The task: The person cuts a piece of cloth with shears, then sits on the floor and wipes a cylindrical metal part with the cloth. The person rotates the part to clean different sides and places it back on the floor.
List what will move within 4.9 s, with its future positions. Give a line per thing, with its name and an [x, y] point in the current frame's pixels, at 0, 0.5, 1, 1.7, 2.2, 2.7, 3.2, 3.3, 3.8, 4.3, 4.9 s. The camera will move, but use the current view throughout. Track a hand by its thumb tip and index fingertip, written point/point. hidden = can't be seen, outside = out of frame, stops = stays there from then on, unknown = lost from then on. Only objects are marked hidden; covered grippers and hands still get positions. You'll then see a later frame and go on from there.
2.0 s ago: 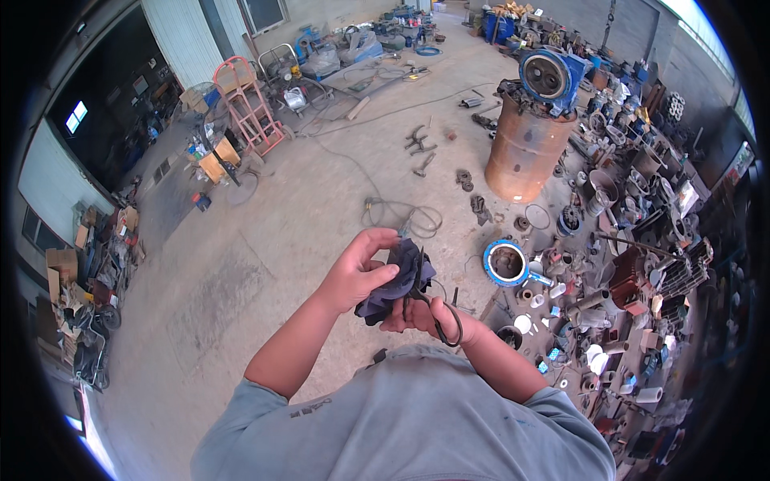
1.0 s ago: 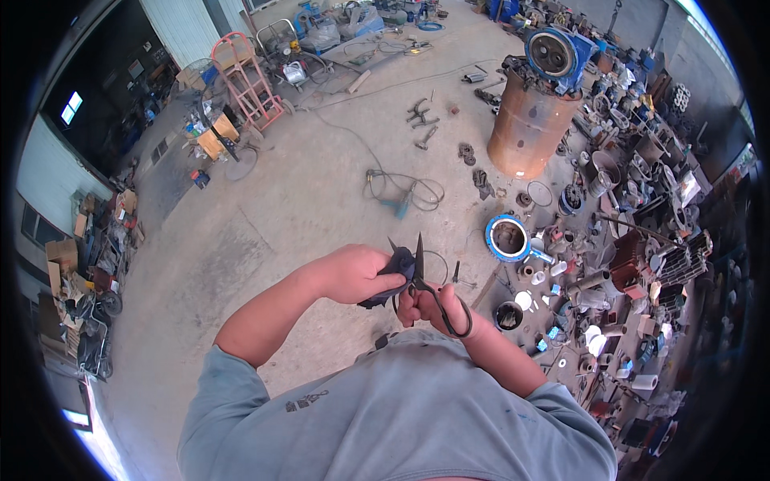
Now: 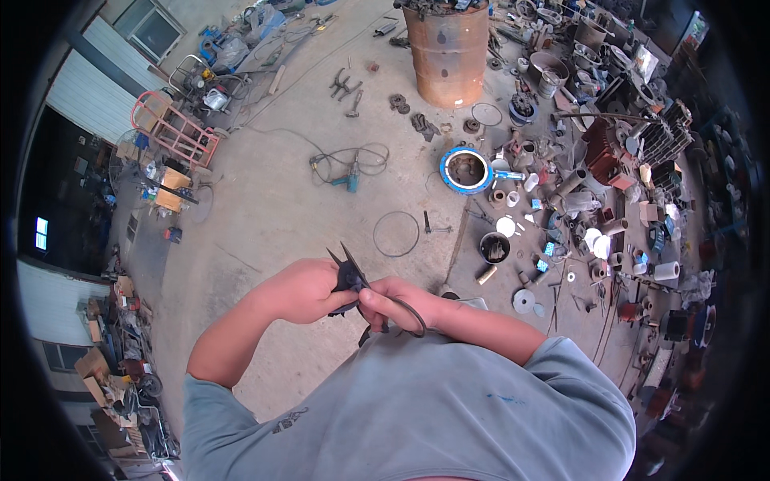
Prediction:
purple cloth: [346, 281] [393, 269] [388, 266] [400, 288] [386, 288] [400, 276] [409, 269] [411, 265] [326, 235] [219, 238] [197, 162]
black metal shears: [362, 284] [405, 265] [399, 262] [495, 191] [527, 306] [520, 357] hidden hidden hidden hidden hidden
left hand: [352, 297]/[343, 298] [396, 288]/[396, 290] [389, 285]/[383, 283] [391, 298]/[381, 292] [386, 286]/[391, 281] [399, 274]/[405, 267] [405, 259]/[408, 248] [413, 270]/[412, 246] [274, 260]/[270, 250] [213, 245]/[211, 222] [188, 172]/[194, 156]
right hand: [358, 292]/[374, 318] [419, 274]/[415, 303] [411, 267]/[412, 297] [502, 194]/[479, 222] [516, 310]/[523, 320] [515, 358]/[516, 366] [491, 272]/[494, 259] [457, 271]/[453, 234] [356, 201]/[349, 188] [268, 206]/[266, 193] [207, 150]/[208, 144]

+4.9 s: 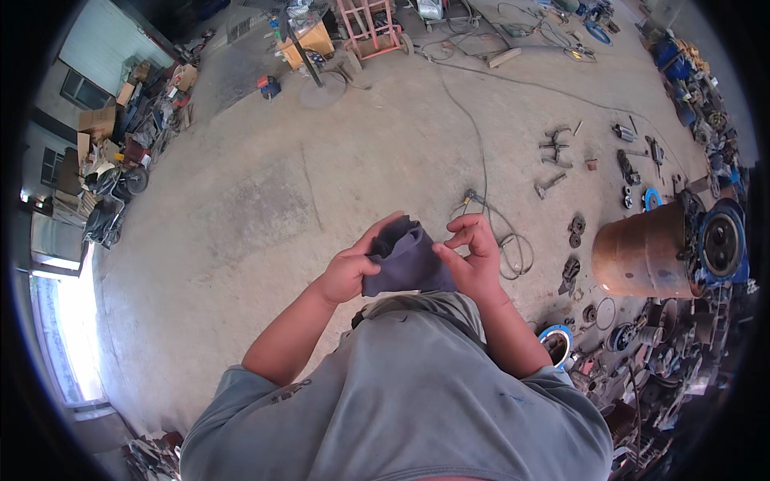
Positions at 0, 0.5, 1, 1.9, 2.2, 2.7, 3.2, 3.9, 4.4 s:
purple cloth: [404, 260] [460, 96] [540, 66] [621, 28] [635, 32] [654, 58] [636, 109] [629, 122] [640, 123]
left hand: [375, 273]/[403, 215] [446, 72]/[461, 65] [547, 56]/[545, 59] [622, 21]/[623, 24] [639, 27]/[641, 33] [658, 53]/[657, 60] [637, 109]/[635, 110] [631, 128]/[629, 131] [635, 127]/[633, 128]
right hand: [437, 250]/[449, 247] [475, 93]/[460, 99] [548, 66]/[540, 69] [623, 36]/[617, 29] [630, 36]/[629, 30] [649, 49]/[650, 54] [638, 112]/[634, 109] [633, 129]/[627, 128] [647, 124]/[643, 131]

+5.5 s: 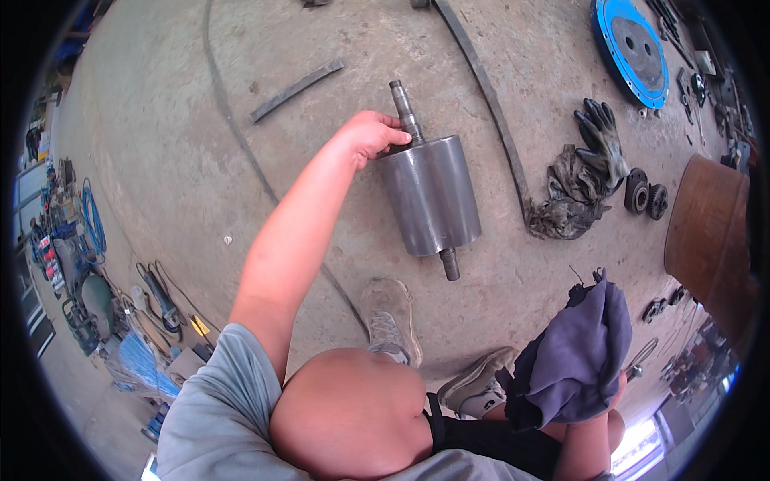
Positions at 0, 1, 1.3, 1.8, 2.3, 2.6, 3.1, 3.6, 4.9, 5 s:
purple cloth: [573, 356] hidden [714, 232] hidden [513, 31] outside outside outside [231, 141] [221, 150]
plastic bottle with red cap: outside outside outside outside outside outside outside outside [493, 105] [484, 112]

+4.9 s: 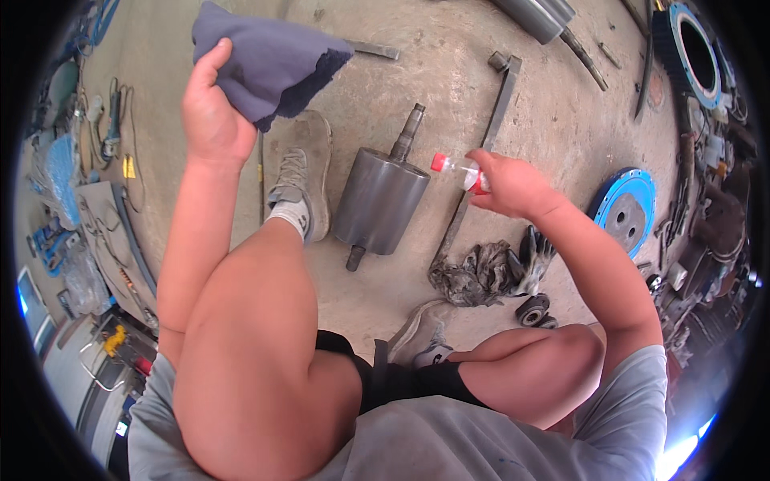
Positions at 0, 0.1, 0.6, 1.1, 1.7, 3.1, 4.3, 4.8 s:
purple cloth: [271, 66] [257, 64] [315, 95] [304, 99] [327, 88] [486, 131] [468, 178] [418, 164]
plastic bottle with red cap: [474, 178] [463, 176] [451, 164] [450, 152] [533, 131] [568, 170] stops
left hand: [217, 41]/[243, 26] [207, 52]/[231, 34] [288, 88]/[301, 79] [276, 92]/[288, 82] [295, 85]/[310, 73] [341, 68]/[349, 61] [317, 93]/[330, 88] [325, 89]/[339, 84]
right hand: [478, 197]/[477, 157] [470, 197]/[469, 158] [469, 179]/[455, 148] [470, 159]/[451, 136] [517, 147]/[541, 115] [472, 144]/[481, 124] [466, 165]/[464, 163] [433, 147]/[435, 155]

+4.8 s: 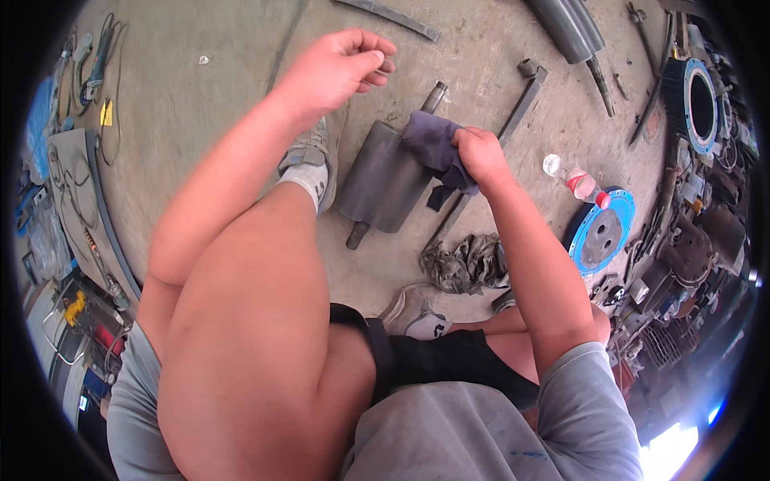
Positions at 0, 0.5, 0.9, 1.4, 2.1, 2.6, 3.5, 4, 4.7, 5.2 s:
purple cloth: [436, 149] [412, 92] [447, 123] [453, 123] [425, 122] [440, 141] [499, 188] [476, 157] [434, 121] [481, 188]
left hand: [380, 54]/[391, 53] [375, 60]/[386, 59] [362, 60]/[374, 57] [355, 61]/[366, 59] [358, 65]/[368, 63] [347, 74]/[358, 70] [337, 73]/[347, 70] [335, 75]/[345, 73] [359, 68]/[370, 66] [341, 76]/[352, 74]
right hand: [455, 136]/[452, 143] [435, 113]/[422, 86] [461, 132]/[444, 114] [460, 131]/[443, 113] [440, 153]/[421, 134] [450, 153]/[432, 134] [481, 159]/[469, 144] [472, 148]/[457, 133] [441, 146]/[428, 129] [463, 149]/[452, 131]

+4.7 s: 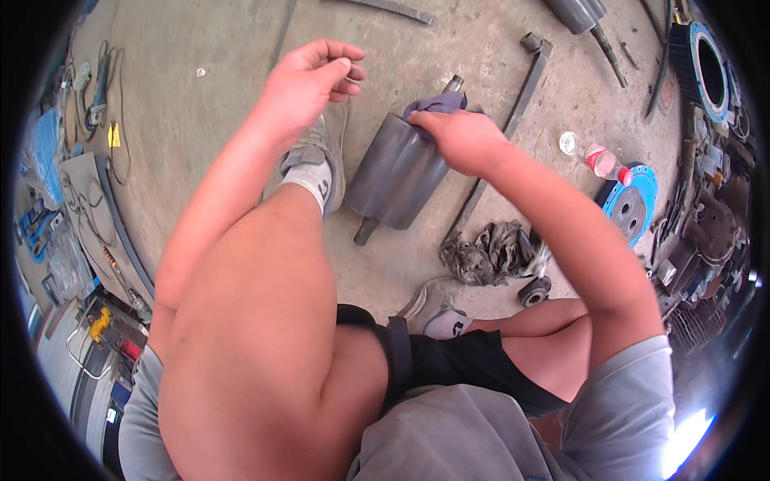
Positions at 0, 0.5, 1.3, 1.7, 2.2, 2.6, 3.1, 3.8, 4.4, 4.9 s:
purple cloth: [436, 107] [493, 172] [474, 116] [463, 121] [433, 109] [434, 125] [517, 179] [500, 136] [492, 123] [495, 140]
left hand: [346, 60]/[358, 57] [329, 71]/[342, 67] [329, 75]/[339, 71] [327, 70]/[338, 68] [341, 62]/[353, 60] [340, 62]/[354, 59] [325, 68]/[339, 64] [469, 104]/[474, 94] [432, 104]/[451, 74] [435, 295]/[458, 268]
right hand: [447, 131]/[430, 116] [470, 133]/[456, 115] [469, 118]/[453, 100] [469, 120]/[458, 106] [449, 129]/[433, 104] [465, 144]/[449, 122] [498, 145]/[479, 128] [536, 165]/[521, 71] [555, 109]/[520, 78] [478, 138]/[489, 105]

